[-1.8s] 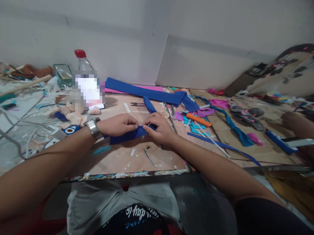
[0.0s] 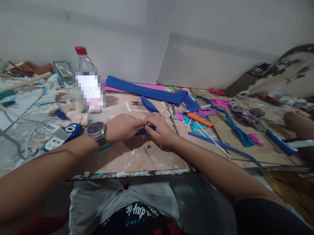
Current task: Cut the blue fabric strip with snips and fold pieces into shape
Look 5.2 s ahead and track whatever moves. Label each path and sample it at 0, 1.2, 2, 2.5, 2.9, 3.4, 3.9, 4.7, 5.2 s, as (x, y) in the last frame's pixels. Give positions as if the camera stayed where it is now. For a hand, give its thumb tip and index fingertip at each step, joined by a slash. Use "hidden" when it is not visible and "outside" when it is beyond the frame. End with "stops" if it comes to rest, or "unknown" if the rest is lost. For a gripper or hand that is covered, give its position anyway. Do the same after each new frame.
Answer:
left hand: (143, 127)/(139, 129) (142, 130)/(139, 132) (141, 129)/(135, 134) (134, 130)/(133, 134) (136, 134)/(138, 138) (144, 126)/(138, 135) (143, 133)/(139, 140) (128, 137)/(138, 140) (141, 132)/(138, 137)
right hand: (145, 126)/(144, 128) (144, 127)/(144, 129) (145, 127)/(145, 128) (143, 127)/(143, 127) (142, 129)/(140, 129) (142, 129)/(142, 131) (143, 128)/(145, 129) (147, 123)/(149, 125) (142, 128)/(143, 129)

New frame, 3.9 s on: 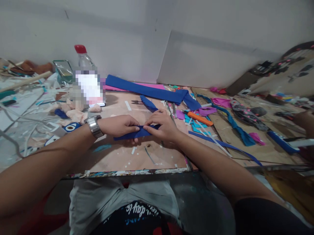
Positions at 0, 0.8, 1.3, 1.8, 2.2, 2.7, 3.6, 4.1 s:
left hand: (144, 132)/(139, 139) (128, 136)/(138, 139) (141, 131)/(138, 136) (141, 128)/(139, 134) (141, 126)/(136, 132) (143, 125)/(136, 131) (143, 126)/(140, 129) (142, 129)/(136, 134)
right hand: (143, 127)/(145, 128) (147, 122)/(149, 124) (142, 127)/(143, 128) (141, 128)/(141, 129) (142, 127)/(142, 127) (143, 125)/(143, 126) (146, 126)/(145, 128) (144, 127)/(145, 128)

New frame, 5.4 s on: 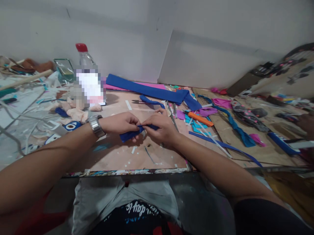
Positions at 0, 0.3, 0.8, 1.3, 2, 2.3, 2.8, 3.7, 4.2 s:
left hand: (143, 133)/(140, 134) (146, 127)/(141, 132) (143, 125)/(137, 130) (142, 125)/(138, 126) (143, 124)/(137, 129) (143, 126)/(138, 131) (145, 125)/(141, 133) (142, 125)/(139, 127) (144, 125)/(140, 127)

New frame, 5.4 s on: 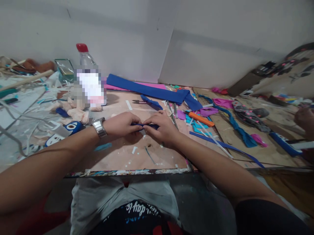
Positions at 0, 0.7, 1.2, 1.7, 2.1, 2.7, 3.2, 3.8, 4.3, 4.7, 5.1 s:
blue fabric strip: (153, 126) (154, 125) (155, 123) (154, 123) (153, 124) (155, 125) (156, 124) (156, 121) (158, 122) (173, 110) (175, 110)
left hand: (144, 128)/(139, 133) (145, 125)/(140, 130) (143, 123)/(140, 125) (143, 124)/(141, 125) (141, 124)/(140, 126) (145, 126)/(142, 131) (145, 124)/(142, 127) (144, 122)/(141, 123) (145, 123)/(141, 127) (144, 124)/(141, 128) (146, 125)/(144, 128)
right hand: (144, 127)/(143, 125) (144, 125)/(143, 124) (146, 123)/(145, 124) (146, 124)/(145, 124) (144, 125)/(143, 124) (145, 124)/(143, 125) (144, 124)/(144, 124) (146, 121)/(146, 122) (147, 121)/(147, 122) (144, 124)/(145, 122) (145, 124)/(144, 123)

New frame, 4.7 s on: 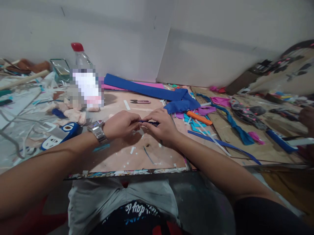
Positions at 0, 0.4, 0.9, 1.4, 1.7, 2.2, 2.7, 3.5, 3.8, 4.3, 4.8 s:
left hand: (142, 124)/(139, 127) (144, 124)/(142, 128) (143, 120)/(141, 124) (145, 119)/(143, 129) (147, 119)/(144, 129) (139, 123)/(140, 125) (144, 120)/(143, 121) (146, 119)/(147, 118) (148, 119)/(146, 121) (142, 120)/(147, 122) (146, 118)/(143, 124)
right hand: (142, 123)/(143, 122) (143, 124)/(142, 123) (144, 121)/(144, 122) (145, 122)/(146, 123) (146, 122)/(146, 123) (145, 123)/(145, 125) (146, 121)/(147, 122) stops

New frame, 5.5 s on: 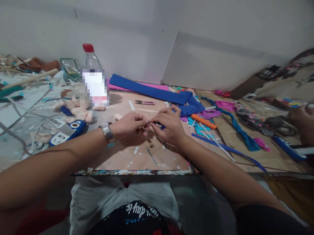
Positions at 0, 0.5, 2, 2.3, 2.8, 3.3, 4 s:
left hand: (152, 120)/(148, 129) (147, 121)/(146, 124) (150, 120)/(152, 120) stops

